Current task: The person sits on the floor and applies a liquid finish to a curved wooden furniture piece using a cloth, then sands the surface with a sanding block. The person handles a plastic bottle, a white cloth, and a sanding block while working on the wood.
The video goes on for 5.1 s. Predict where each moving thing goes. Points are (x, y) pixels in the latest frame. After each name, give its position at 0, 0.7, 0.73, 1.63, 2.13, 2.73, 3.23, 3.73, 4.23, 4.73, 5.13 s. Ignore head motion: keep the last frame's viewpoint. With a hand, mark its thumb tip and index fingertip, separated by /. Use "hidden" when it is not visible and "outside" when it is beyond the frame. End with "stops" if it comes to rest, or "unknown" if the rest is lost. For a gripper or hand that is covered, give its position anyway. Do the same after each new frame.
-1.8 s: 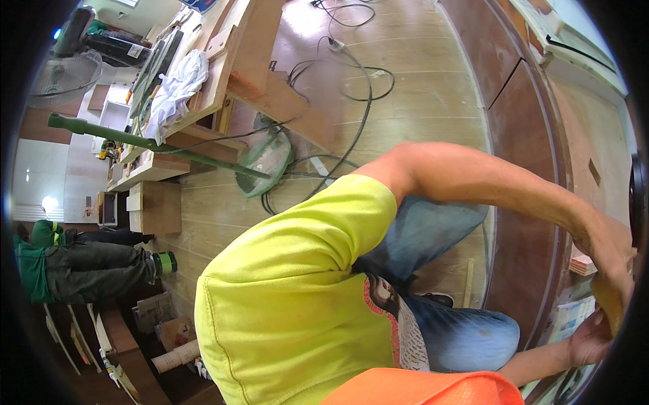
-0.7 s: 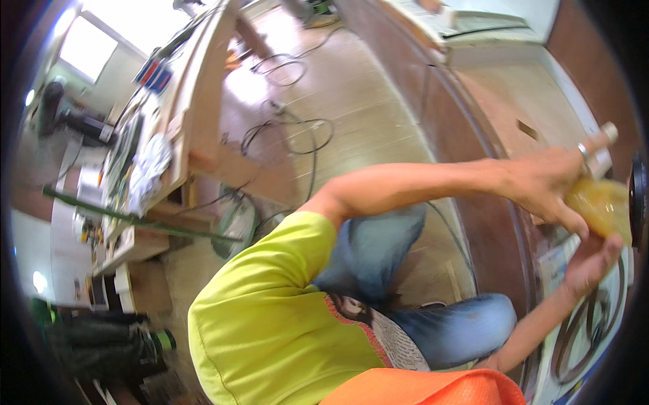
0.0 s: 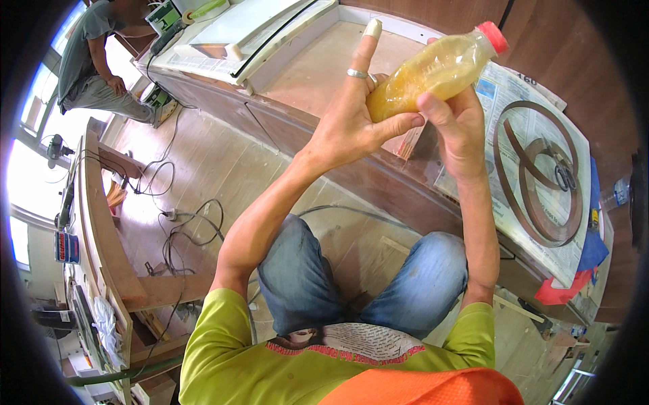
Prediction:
red-capped plastic bottle of yellow liquid: (434, 73) (435, 79) (436, 79) (422, 81) (421, 85) (429, 94) (426, 82) (421, 91) (424, 81) (391, 67) (389, 63)
left hand: (419, 122)/(363, 28) (421, 127)/(368, 40) (422, 129)/(368, 41) (418, 126)/(372, 36) (418, 132)/(382, 36) (427, 144)/(389, 45) (410, 120)/(364, 33) (413, 101)/(380, 46) (421, 116)/(375, 34) (389, 79)/(348, 25) (388, 75)/(351, 27)
right hand: (424, 93)/(427, 62) (435, 88)/(435, 62) (435, 88)/(435, 61) (405, 97)/(427, 57) (428, 90)/(426, 50) (448, 93)/(432, 51) (399, 91)/(427, 47) (423, 87)/(429, 46) (422, 78)/(429, 50) (396, 97)/(412, 48) (372, 103)/(393, 56)

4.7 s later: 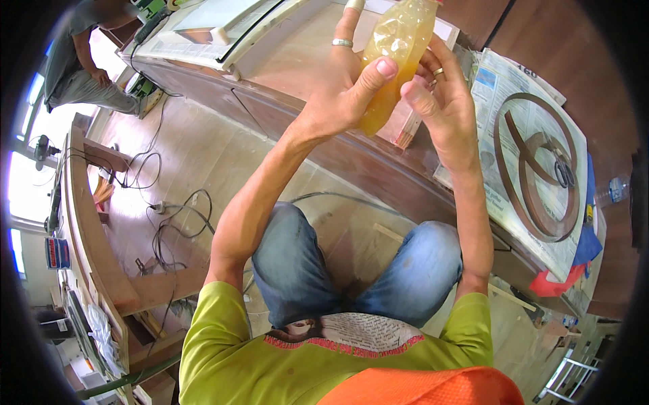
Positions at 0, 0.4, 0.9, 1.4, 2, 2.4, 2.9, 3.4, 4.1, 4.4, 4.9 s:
red-capped plastic bottle of yellow liquid: (396, 53) (393, 47) (391, 46) (380, 44) (376, 50) (393, 63) (353, 82) (388, 82) (413, 34) (406, 40) (406, 40)
left hand: (394, 65)/(348, 6) (393, 61)/(351, 8) (389, 57)/(352, 5) (383, 41)/outside (371, 44)/(346, 3) (380, 55)/(361, 6) (364, 26)/outside (408, 19)/outside (427, 51)/outside (343, 25)/outside (276, 111)/(260, 84)
right hand: (402, 85)/(419, 34) (374, 91)/(397, 41) (376, 84)/(394, 42) (367, 88)/(385, 41) (366, 90)/(387, 42) (389, 78)/(402, 44) (504, 64)/(472, 32) (543, 97)/(514, 52) (535, 103)/(519, 62) (531, 98)/(517, 59) (493, 83)/(476, 45)

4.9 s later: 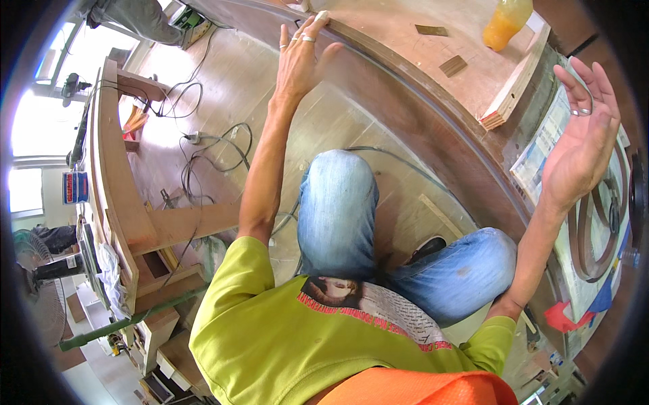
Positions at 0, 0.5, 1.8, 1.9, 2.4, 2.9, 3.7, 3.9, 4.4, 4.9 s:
left hand: (351, 51)/(336, 18) (319, 35)/(303, 9) (363, 65)/(364, 32) (329, 39)/(326, 11) (323, 40)/(328, 18) (336, 44)/(337, 15) (430, 137)/(469, 138) (425, 133)/(464, 125) (327, 233)/(293, 181) (251, 374)/(223, 340)
right hand: (605, 112)/(592, 62) (613, 125)/(599, 72) (611, 124)/(596, 69) (611, 123)/(595, 68) (600, 106)/(580, 55) (605, 109)/(585, 60) (594, 87)/(570, 45) (528, 44)/(506, 24) (281, 136)/(290, 130) (135, 234)/(136, 204)

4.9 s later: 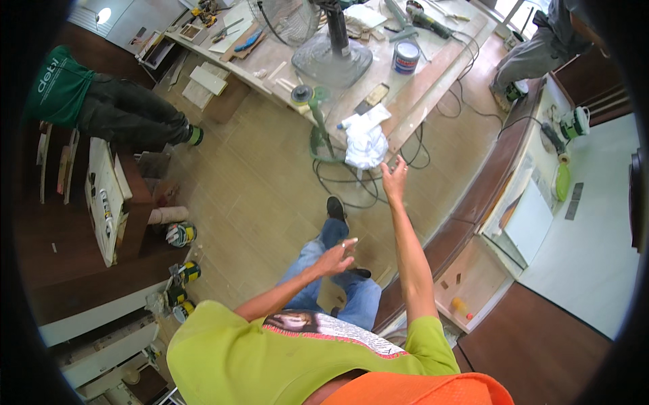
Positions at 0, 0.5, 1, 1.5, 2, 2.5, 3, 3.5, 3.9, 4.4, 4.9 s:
white cloth: (365, 144) (382, 138) (368, 160) (384, 156) (523, 136) (530, 92) (546, 40) outside outside outside outside
left hand: (355, 256)/(357, 235) (337, 220)/(335, 206) (335, 180)/(334, 176) (375, 150)/(366, 136) (485, 89)/(476, 75) (513, 67)/(504, 58) (523, 23)/(517, 15) (508, 12)/(499, 9) (510, 8)/(503, 6) outside outside/(509, 0)
right hand: (387, 162)/(401, 156) (397, 143)/(401, 140) (383, 151)/(377, 156) (389, 143)/(393, 129) (517, 132)/(511, 129) (524, 92)/(520, 89) (542, 43)/(536, 45) outside outside outside outside

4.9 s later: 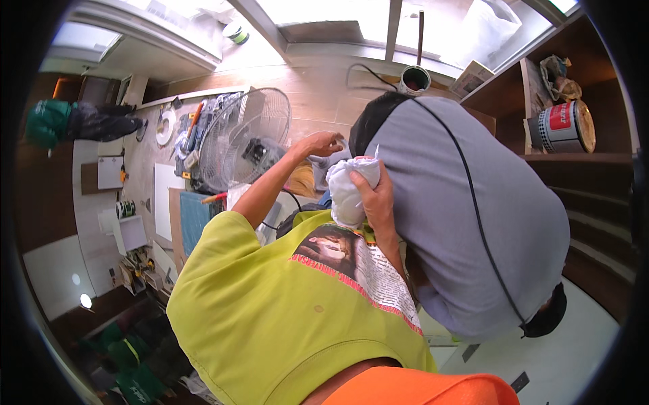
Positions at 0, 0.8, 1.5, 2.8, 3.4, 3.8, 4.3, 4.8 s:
white cloth: (350, 189) (351, 148) (356, 90) (414, 102) (318, 33) (284, 28) (278, 9) outside
left hand: (342, 149)/(344, 138) (356, 113)/(358, 106) (366, 80)/(366, 79) (246, 64)/(246, 69) (218, 16)/(219, 16) (217, 13)/(220, 14) (224, 7)/(228, 8) outside
right hand: (353, 172)/(357, 164) (358, 130)/(360, 125) (352, 81)/(364, 69) (416, 88)/(427, 95) (315, 33)/(320, 32) (280, 28)/(285, 26) (255, 37)/(262, 39) outside

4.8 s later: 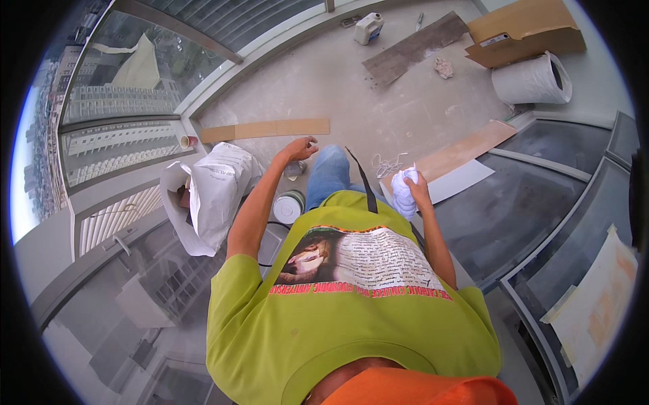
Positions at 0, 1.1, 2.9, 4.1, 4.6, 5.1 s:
white cloth: (405, 192) (325, 204) (357, 387) (507, 327) (539, 310) (546, 317)
off-white plastic jug: (368, 28) (381, 28) (413, 314) (511, 287) (539, 284) (546, 290)
left hand: (316, 148)/(314, 140) (379, 31)/(375, 20) (409, 309)/(426, 305) (505, 287)/(520, 272) (534, 284)/(543, 273) (541, 289)/(545, 287)
right hand: (405, 178)/(408, 173) (331, 193)/(335, 200) (343, 403)/(354, 400) (523, 322)/(519, 320) (547, 311)/(547, 307) (549, 319)/(551, 312)

